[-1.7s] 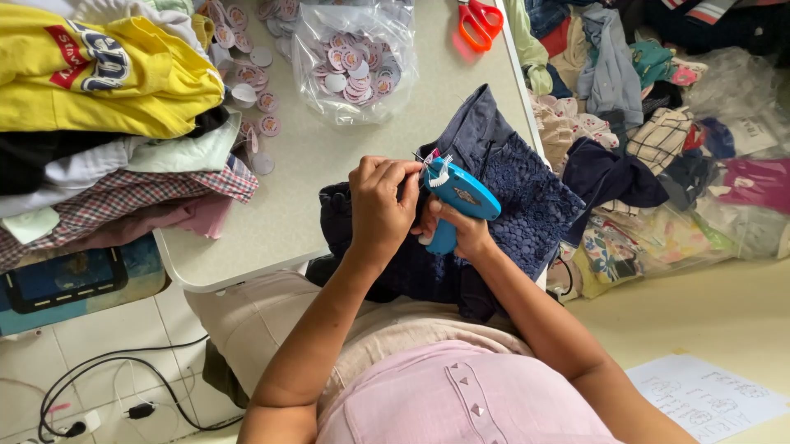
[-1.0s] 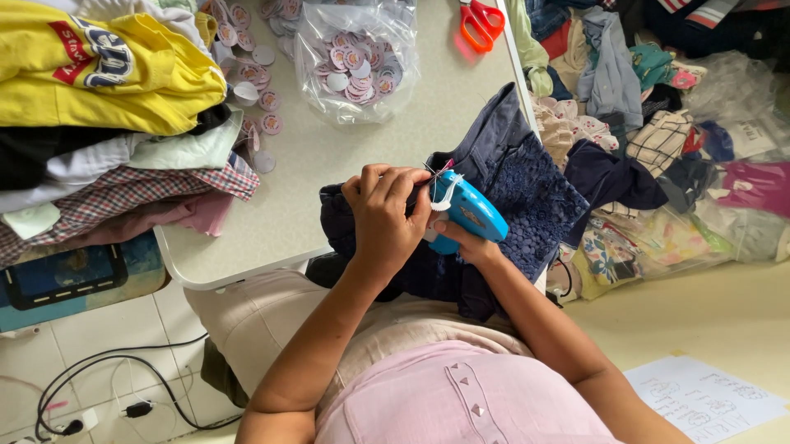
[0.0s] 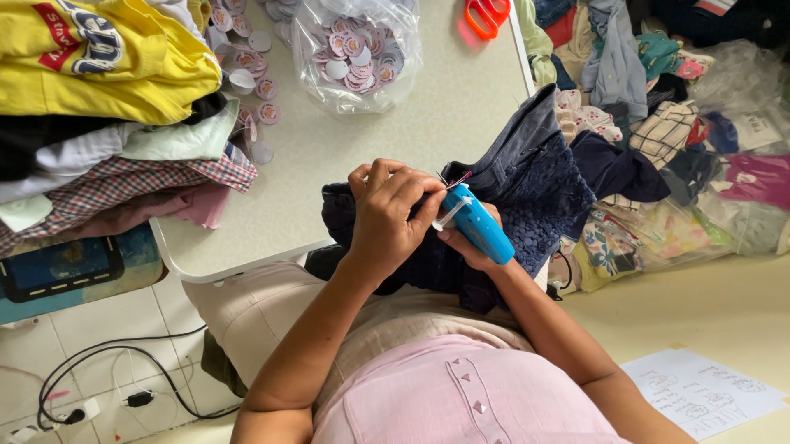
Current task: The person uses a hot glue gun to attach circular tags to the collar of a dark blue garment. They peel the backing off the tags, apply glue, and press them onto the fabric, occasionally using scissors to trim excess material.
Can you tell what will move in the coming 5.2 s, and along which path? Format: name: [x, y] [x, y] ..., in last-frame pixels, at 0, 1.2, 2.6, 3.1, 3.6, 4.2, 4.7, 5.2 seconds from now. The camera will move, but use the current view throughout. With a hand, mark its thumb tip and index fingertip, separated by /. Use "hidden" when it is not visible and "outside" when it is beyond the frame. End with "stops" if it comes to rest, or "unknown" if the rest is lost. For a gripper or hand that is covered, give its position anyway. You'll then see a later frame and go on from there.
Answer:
blue tagging gun: [476, 223] [473, 235] [479, 152] [459, 59] [452, 66] [456, 71] stops
dark blue lace garment: [509, 212] [456, 197] [445, 213] [451, 215] [450, 216] [460, 224] stops
round pink paper tag: hidden [405, 162] [408, 184] [416, 193] [414, 186] [403, 189] [404, 191] [411, 187]
left hand: [444, 189]/[442, 190] [392, 165]/[390, 173] [397, 183]/[395, 187] [406, 191]/[401, 196] [402, 188]/[400, 192] [394, 189]/[395, 189] [396, 189]/[396, 191] [394, 186]/[396, 180]
right hand: [430, 217]/[448, 230] [441, 233]/[437, 234] [443, 171]/[459, 155] [475, 85]/[474, 45] [459, 92]/[467, 58] [400, 184]/[393, 176] [402, 186]/[397, 179] [410, 181]/[406, 177]

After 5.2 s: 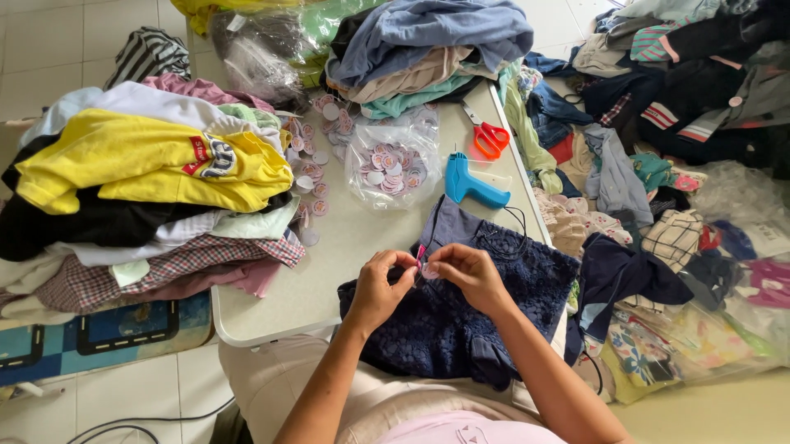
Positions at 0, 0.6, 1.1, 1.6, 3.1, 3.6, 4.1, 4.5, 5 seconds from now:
round pink paper tag: [428, 270] [415, 276] [416, 279] [416, 282] [414, 274] stops
right hand: [428, 265]/[425, 262] [418, 276]/[418, 273] [417, 277]/[420, 273] [417, 278]/[419, 275] [414, 270]/[413, 264] stops

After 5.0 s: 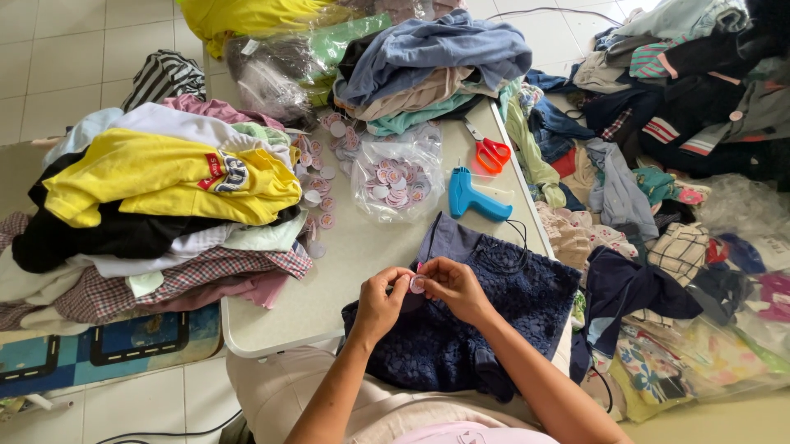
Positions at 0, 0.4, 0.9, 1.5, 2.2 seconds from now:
dark blue lace garment: [467, 318] [466, 318] [466, 319] [470, 316] [475, 285]
left hand: [408, 277]/[417, 278] [407, 283]/[415, 278] [409, 286]/[414, 279] [413, 296]/[418, 289] [401, 301]/[401, 301]
right hand: [420, 281]/[418, 274] [417, 284]/[417, 277] [418, 284]/[415, 280] [417, 289]/[417, 285] [410, 287]/[409, 289]

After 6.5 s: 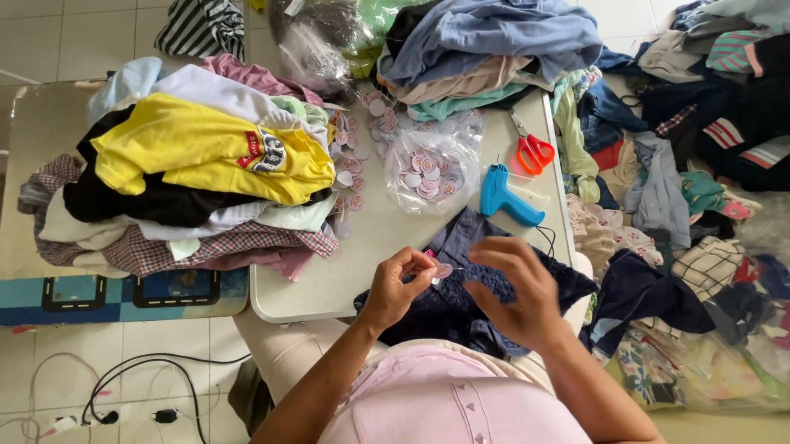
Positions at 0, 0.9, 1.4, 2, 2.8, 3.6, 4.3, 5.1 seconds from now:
round pink paper tag: [442, 270] [433, 274] [434, 272] [434, 271] [433, 272] [436, 262] [433, 260] [424, 263]
left hand: [436, 273]/[435, 271] [432, 274]/[430, 267] [434, 271]/[432, 263] [431, 267]/[430, 261] [430, 270]/[431, 264] [439, 269]/[434, 258] [426, 267]/[429, 258] [416, 267]/[418, 263]
right hand: [483, 292]/[486, 265] [436, 270]/[433, 265] [438, 269]/[433, 262] [439, 271]/[433, 261] [440, 273]/[431, 263] [442, 261]/[436, 255] [448, 255]/[444, 242] [485, 288]/[484, 287]

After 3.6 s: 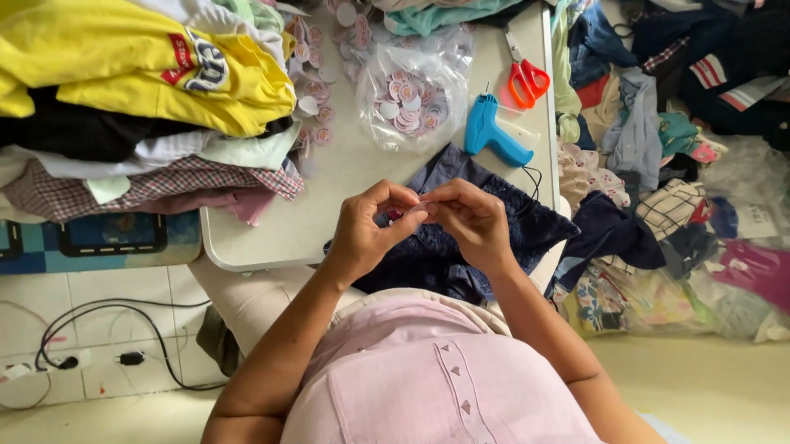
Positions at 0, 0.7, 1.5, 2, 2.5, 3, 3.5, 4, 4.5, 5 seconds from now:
round pink paper tag: [421, 207] [416, 205] [405, 208] [416, 213] [417, 210] [422, 209] [419, 213] [419, 211] [419, 213] [420, 223]
left hand: [425, 215]/[419, 204] [408, 212]/[411, 202] [396, 212]/[398, 207] [406, 218]/[407, 210] [412, 221]/[411, 209] [413, 216]/[415, 205] [411, 211]/[411, 208] [412, 211]/[414, 205] [414, 214]/[411, 210] [417, 224]/[414, 218]
right hand: [428, 206]/[421, 199] [433, 199]/[429, 185] [466, 233]/[465, 232] [428, 212]/[435, 211] [427, 206]/[433, 206] [431, 200]/[440, 203] [428, 205]/[435, 207] [426, 206]/[432, 209] [423, 212]/[429, 213] [419, 226]/[418, 222]

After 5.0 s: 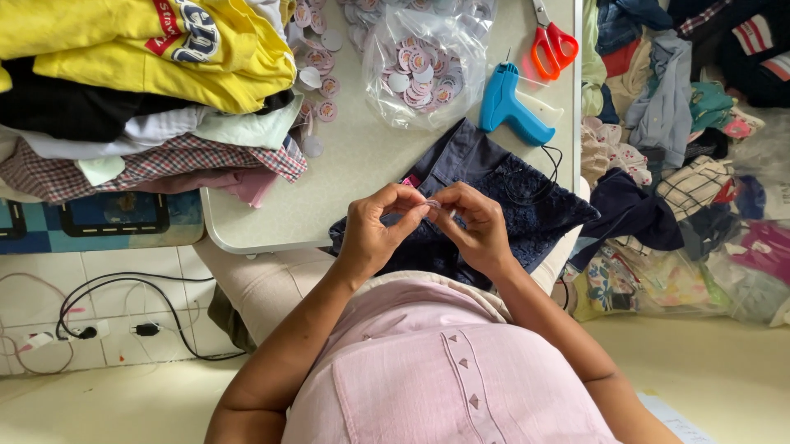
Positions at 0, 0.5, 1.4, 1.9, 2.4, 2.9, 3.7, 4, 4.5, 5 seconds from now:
left hand: [427, 208]/[425, 201] [426, 208]/[424, 203] [424, 209]/[427, 205] [425, 209]/[429, 205] [424, 213]/[427, 208] [419, 214]/[423, 209] [421, 212]/[423, 212] [419, 213]/[423, 209] [420, 214]/[424, 210] [424, 219]/[425, 220]

